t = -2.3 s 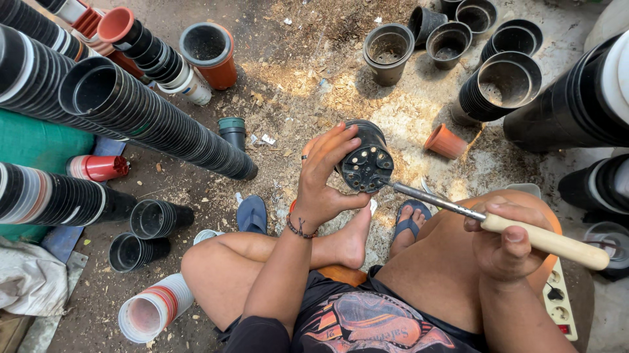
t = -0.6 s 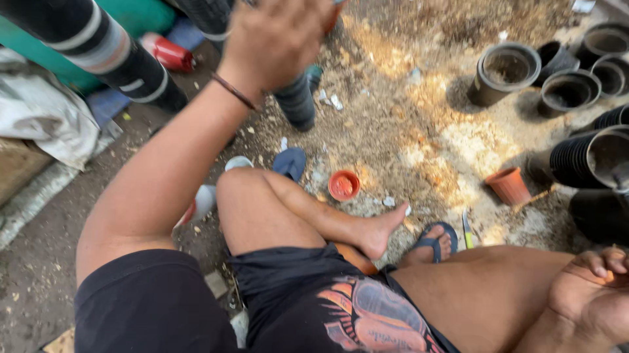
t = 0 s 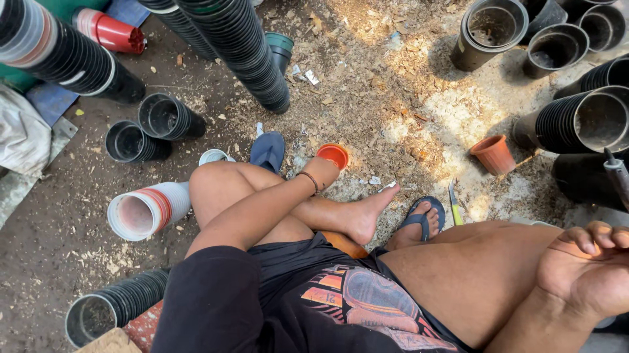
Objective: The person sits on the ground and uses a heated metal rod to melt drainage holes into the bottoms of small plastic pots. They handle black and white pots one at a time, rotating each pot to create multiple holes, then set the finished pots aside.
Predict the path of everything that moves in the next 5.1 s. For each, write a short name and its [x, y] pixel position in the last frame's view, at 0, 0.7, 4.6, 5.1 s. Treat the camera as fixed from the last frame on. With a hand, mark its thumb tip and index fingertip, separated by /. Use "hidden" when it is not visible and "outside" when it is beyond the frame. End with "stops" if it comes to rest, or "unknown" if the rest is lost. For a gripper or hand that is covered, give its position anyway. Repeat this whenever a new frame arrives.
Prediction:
soldering iron with wooden handle: [619, 181] outside hidden hidden
small orange pot with yellowish rim: [333, 157] [341, 144] hidden hidden
left hand: [329, 174]/[327, 174] [344, 163]/[340, 160] unknown
right hand: outside/[618, 254] outside unknown

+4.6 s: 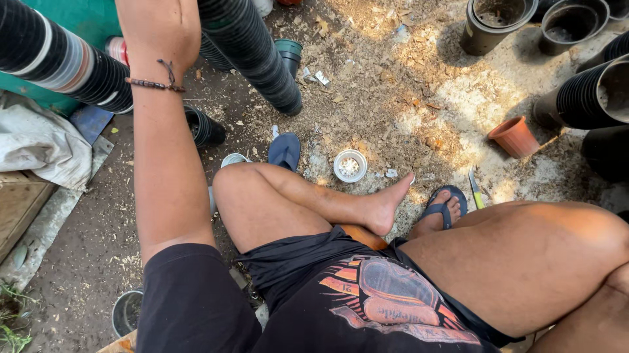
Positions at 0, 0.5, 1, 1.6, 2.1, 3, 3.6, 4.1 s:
small white plastic pot: [350, 166] [350, 166] [356, 160] [433, 125] [454, 125] [432, 116] [386, 111] [371, 123]

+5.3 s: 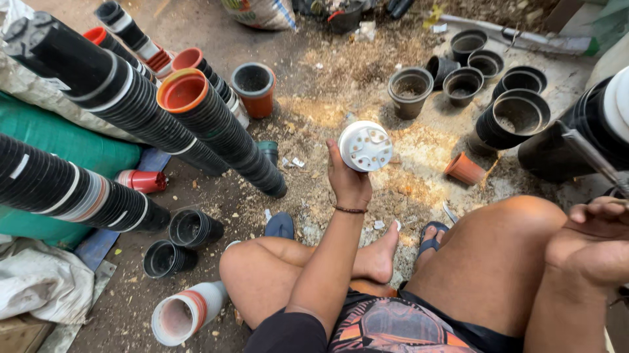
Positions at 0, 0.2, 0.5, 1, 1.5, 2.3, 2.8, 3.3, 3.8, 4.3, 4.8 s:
soldering iron with wooden handle: [602, 169] [562, 210] [513, 231] [505, 240] [506, 240] [492, 242] [490, 246] [499, 244] [494, 245] [491, 242] [500, 240]
small white plastic pot: [366, 146] [366, 158] [371, 164] [390, 166] [395, 167] [386, 169] [389, 173] [379, 172] [385, 177] [381, 174] [377, 173]
left hand: [327, 146]/[349, 135] [325, 152]/[344, 149] [329, 153]/[350, 149] [343, 151]/[361, 156] [351, 154]/[362, 168] [340, 160]/[356, 170] [343, 158]/[359, 164] [335, 155]/[358, 151] [340, 156]/[357, 164] [335, 160]/[352, 166] [333, 154]/[355, 156]
right hand: outside/[616, 220] [602, 238]/[563, 215] [547, 246]/[520, 224] [529, 252]/[509, 231] [528, 251]/[510, 231] [508, 251]/[496, 232] [504, 256]/[494, 236] [516, 252]/[503, 233] [507, 254]/[496, 234] [501, 249]/[493, 231] [513, 249]/[503, 231]

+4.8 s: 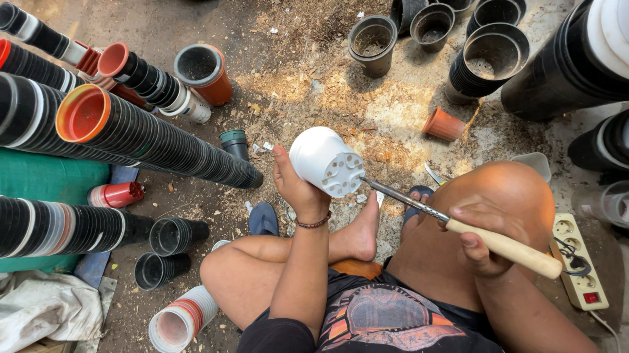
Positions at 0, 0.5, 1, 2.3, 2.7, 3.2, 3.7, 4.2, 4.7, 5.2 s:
small white plastic pot: [326, 162] [338, 165] [330, 162] [337, 168] [335, 166] [335, 168] [337, 170] stops
left hand: [274, 152]/[298, 148] [300, 159]/[310, 159] [286, 154]/[304, 157] [295, 154]/[309, 162] [294, 152]/[308, 160] [294, 153]/[308, 159] [296, 155]/[310, 165] [301, 154]/[313, 166] stops
right hand: [465, 235]/[456, 212] [460, 237]/[452, 212] [451, 234]/[446, 211] [451, 240]/[447, 215] [453, 228]/[450, 209] [470, 234]/[463, 212] [459, 237]/[454, 215] [460, 238]/[457, 215] [475, 234]/[466, 208] [465, 240]/[461, 215]

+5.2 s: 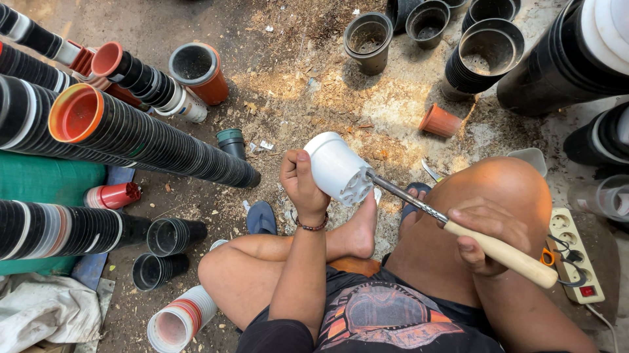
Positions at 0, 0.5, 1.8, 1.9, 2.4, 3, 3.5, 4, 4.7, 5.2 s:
soldering iron with wooden handle: [450, 226] [446, 226] [437, 229] [439, 229] [435, 223] [430, 222] [441, 225] [430, 227] stops
left hand: [300, 155]/[310, 165] [299, 153]/[313, 162] [298, 149]/[315, 152] [298, 147]/[316, 152] [308, 148]/[318, 157] [302, 149]/[315, 159] stops
right hand: [462, 237]/[458, 212] [458, 236]/[454, 214] [442, 239]/[441, 215] [445, 240]/[444, 215] [438, 235]/[439, 212] [436, 228]/[435, 208] [445, 235]/[446, 212] [434, 239]/[434, 214] [434, 238]/[434, 216] [439, 239]/[437, 217]

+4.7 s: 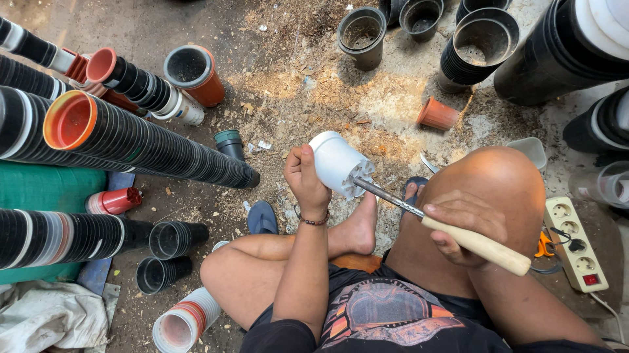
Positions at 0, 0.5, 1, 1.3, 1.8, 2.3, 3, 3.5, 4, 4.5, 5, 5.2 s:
soldering iron with wooden handle: [428, 222] [431, 224] [422, 226] [422, 220] [426, 226] [417, 228] [423, 220] [420, 224] [418, 225] [416, 227] [414, 224] [412, 223]
small white plastic pot: [340, 165] [338, 164] [340, 163] [340, 163] [335, 161] [336, 161] [329, 160] [324, 159] stops
left hand: [302, 149]/[314, 163] [300, 150]/[312, 160] [304, 150]/[314, 163] [303, 149]/[315, 159] [295, 147]/[310, 153] [297, 149]/[309, 158] [290, 148]/[305, 147] [284, 146]/[304, 139] [284, 148]/[302, 142] [281, 151]/[299, 148] stops
right hand: [432, 231]/[432, 209] [437, 232]/[434, 210] [425, 235]/[423, 211] [425, 228]/[424, 206] [433, 231]/[430, 212] [419, 234]/[419, 215] [429, 227]/[427, 209] [427, 231]/[422, 211] [424, 230]/[421, 211] [420, 230]/[417, 212] [419, 227]/[416, 212] [417, 224]/[415, 210]

